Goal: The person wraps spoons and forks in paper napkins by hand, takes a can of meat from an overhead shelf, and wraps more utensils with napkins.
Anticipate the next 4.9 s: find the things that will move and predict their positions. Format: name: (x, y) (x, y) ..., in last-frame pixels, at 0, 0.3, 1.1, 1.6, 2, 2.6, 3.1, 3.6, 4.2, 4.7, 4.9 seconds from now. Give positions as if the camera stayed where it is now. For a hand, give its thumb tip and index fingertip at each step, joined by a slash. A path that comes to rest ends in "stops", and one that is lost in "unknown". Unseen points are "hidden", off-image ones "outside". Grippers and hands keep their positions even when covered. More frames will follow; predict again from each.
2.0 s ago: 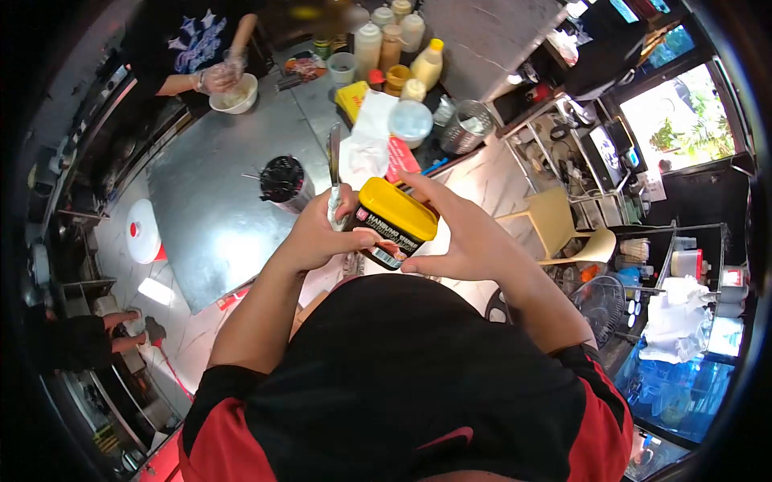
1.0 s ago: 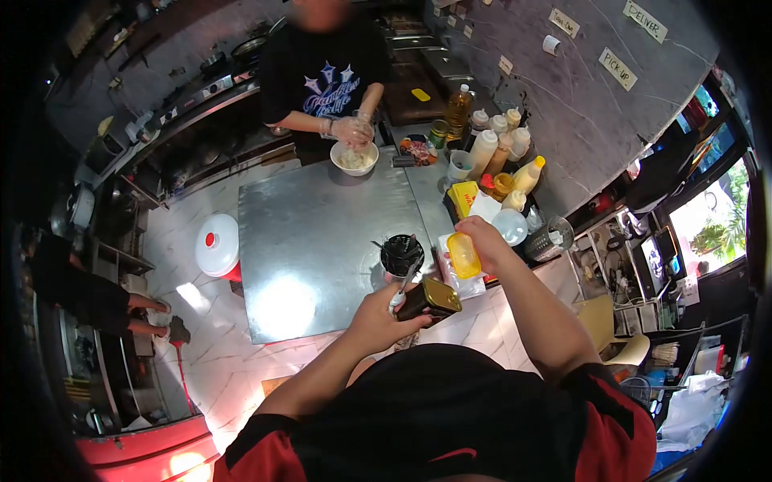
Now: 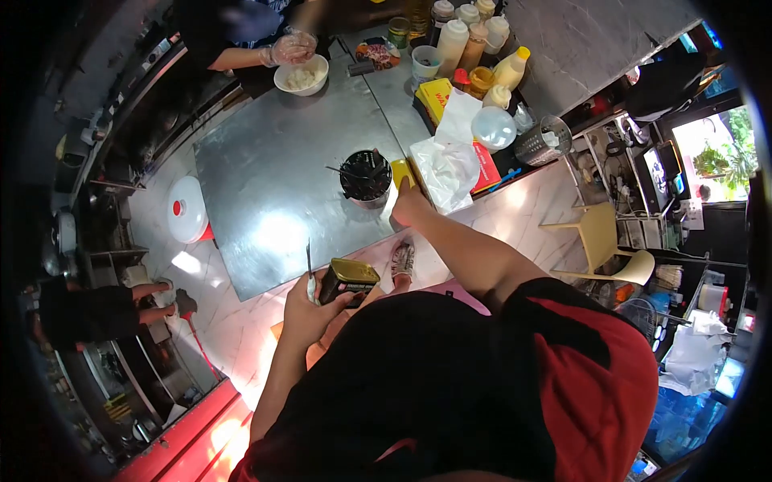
black can of luncheon meat: (349, 281) (347, 291) (536, 290) (689, 438) hidden hidden hidden hidden hidden hidden hidden
yellow plastic can lid: (402, 174) (385, 149) (310, 55) stops
napkin-wrapped cutlery set: (310, 275) (311, 285) (528, 251) (585, 299) (565, 296) (567, 293) (555, 284) (487, 271) (489, 215) (525, 159) (521, 163)
left hand: (347, 296)/(330, 277) (349, 304)/(334, 283) (531, 296)/(528, 273) (571, 315)/(570, 308) (556, 303)/(554, 293) (565, 304)/(559, 295) (550, 295)/(536, 292) (475, 278)/(473, 269) (497, 221)/(485, 221) (484, 130)/(522, 147) (487, 120)/(523, 142)
right hand: (403, 210)/(403, 193) (395, 181)/(393, 163) (538, 309)/(551, 281) (680, 445)/(688, 447) unknown

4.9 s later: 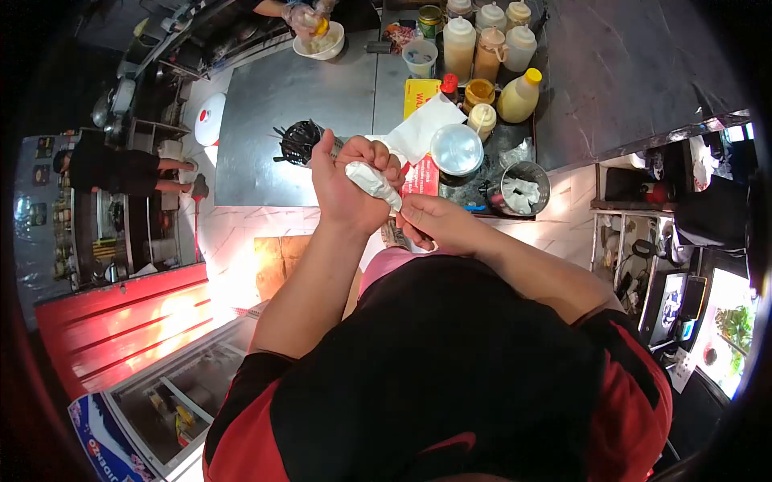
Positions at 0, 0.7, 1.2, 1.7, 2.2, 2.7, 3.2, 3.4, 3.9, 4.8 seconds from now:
napkin-wrapped cutlery set: (378, 188) (260, 176) (192, 189) (188, 199) (208, 202) (250, 182) (230, 198) (225, 190) (261, 176) (258, 170)
left hand: (329, 131)/(361, 165) (298, 200)/(304, 165) (246, 182)/(248, 175) (248, 192)/(250, 186) (272, 203)/(272, 206) (302, 193)/(312, 185) (265, 188)/(272, 182) (261, 177)/(267, 178) (295, 166)/(292, 166) (269, 289)/(271, 287)
right hand: (402, 210)/(402, 228) (360, 195)/(367, 197) (270, 202)/(277, 196) (250, 214)/(260, 214) (268, 221)/(275, 218) (315, 199)/(327, 202) (311, 206)/(320, 202) (328, 209)/(337, 205) (374, 284)/(374, 286) (435, 328)/(442, 328)

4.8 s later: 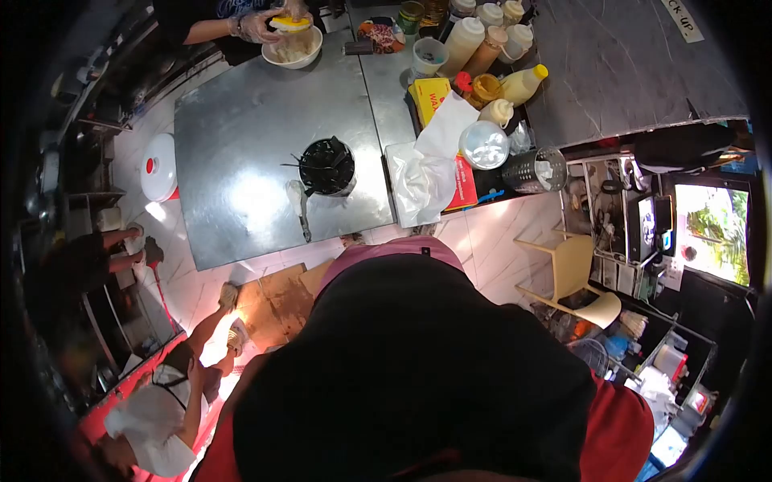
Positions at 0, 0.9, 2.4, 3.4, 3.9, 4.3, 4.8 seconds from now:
perforated metal utensil holder: (327, 169) (327, 169) (322, 167) (341, 181) (330, 173) (343, 176) (344, 175)
metal fork: hidden hidden (364, 137) (384, 148) (349, 171) (347, 164) (351, 169)
left hand: (308, 338)/(308, 335) (323, 204)/(310, 180) (314, 191)/(304, 144) (353, 199)/(349, 167) (339, 183)/(329, 185) (343, 175)/(332, 172) (340, 175)/(335, 167)
right hand: (482, 310)/(485, 308) (435, 216)/(432, 198) (365, 141)/(368, 131) (411, 144)/(404, 142) (351, 185)/(351, 174) (354, 185)/(353, 171) (355, 191)/(353, 176)

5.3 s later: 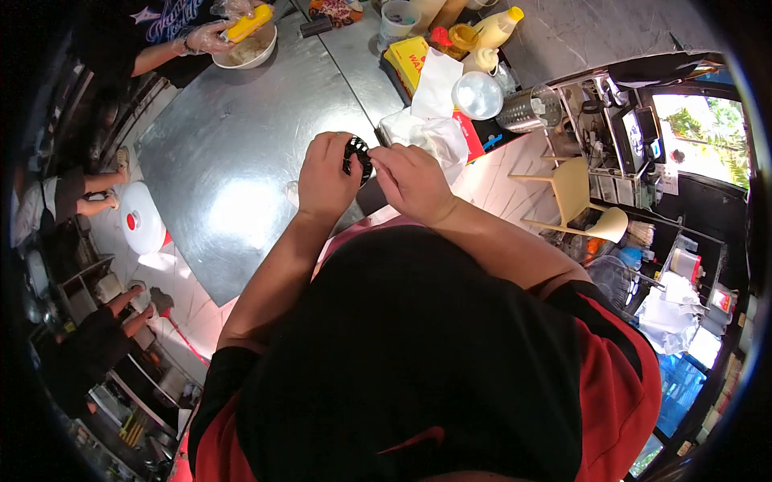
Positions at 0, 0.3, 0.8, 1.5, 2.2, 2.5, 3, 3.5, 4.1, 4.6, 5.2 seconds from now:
perforated metal utensil holder: (357, 160) (351, 161) (336, 167) (325, 171) (329, 166) (334, 166) (336, 165) (344, 163) (347, 159) stops
metal spoon and fork pair: hidden hidden hidden hidden hidden hidden hidden (345, 155) (346, 154) (342, 150) (264, 151)
left hand: (354, 156)/(350, 136) (355, 164)/(349, 148) (315, 183)/(306, 140) (330, 195)/(312, 152) (336, 191)/(315, 151) (339, 189)/(317, 149) (339, 189)/(320, 146) (337, 189)/(321, 146) (336, 176)/(331, 148) (337, 160)/(335, 153) (247, 144)/(249, 141)
right hand: (379, 170)/(374, 156) (368, 165)/(359, 147) (349, 187)/(345, 148) (336, 187)/(336, 165) (336, 176)/(337, 159) (339, 175)/(339, 160) (339, 166)/(336, 163) (349, 151)/(340, 148) (363, 156)/(356, 155) (352, 153)/(346, 148) (332, 125)/(330, 121)

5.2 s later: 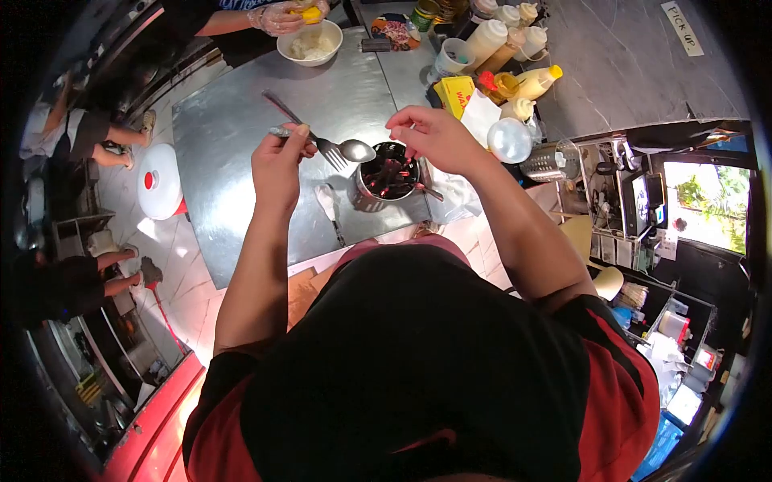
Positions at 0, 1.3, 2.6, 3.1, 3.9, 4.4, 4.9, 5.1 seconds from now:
metal spoon and fork pair: (318, 141) (484, 217) (470, 215) (505, 208) (420, 278) (398, 310) (419, 282) (421, 272)
white paper napkin: (479, 116) (479, 116) (472, 149) (516, 213) (446, 257) (421, 277) (432, 251) (453, 255)
left hand: (304, 129)/(306, 127) (476, 224)/(484, 238) (474, 230)/(468, 231) (498, 224)/(487, 217) (432, 264)/(422, 249) (398, 256)/(415, 265) (427, 266)/(434, 260) (437, 264)/(429, 253)
right hand: (390, 134)/(386, 131) (497, 218)/(484, 209) (492, 138)/(483, 131) (529, 210)/(507, 197) (460, 251)/(450, 242) (438, 278)/(427, 273) (451, 264)/(432, 233) (465, 268)/(429, 239)

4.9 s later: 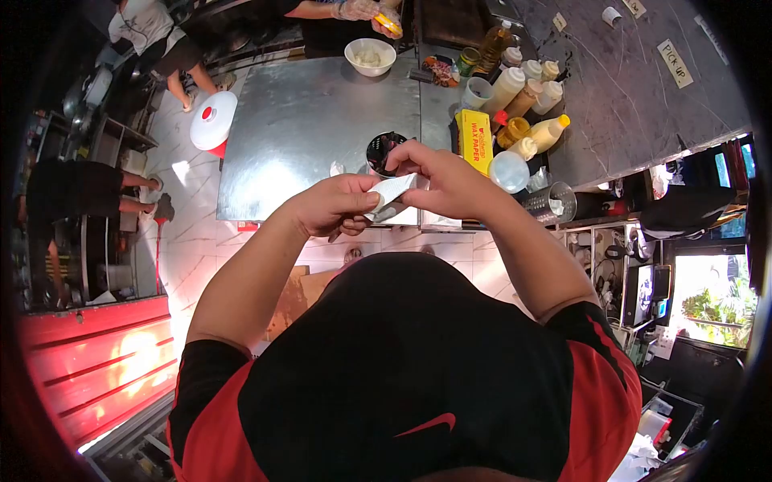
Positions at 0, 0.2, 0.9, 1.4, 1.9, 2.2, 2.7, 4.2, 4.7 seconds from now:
metal spoon and fork pair: (369, 211) (373, 201) (369, 187) (379, 192) (369, 207) (357, 207) (357, 199) (373, 176) (393, 191)
white paper napkin: (391, 194) (410, 204) (419, 198) (415, 196) (412, 179) (403, 168) (394, 165) (377, 160) (378, 160)
left hand: (379, 194)/(390, 201) (389, 196)/(388, 196) (382, 189)/(367, 187) (387, 194)/(375, 183) (392, 189)/(395, 202) (384, 173)/(391, 173) (378, 164)/(380, 166) (379, 170)/(373, 167) (370, 162)/(373, 158)
right hand: (401, 200)/(392, 168) (410, 202)/(390, 178) (392, 182)/(388, 187) (396, 182)/(395, 186) (409, 187)/(402, 180) (410, 170)/(396, 160) (392, 175)/(384, 164) (379, 170)/(379, 170) (382, 166)/(381, 169)

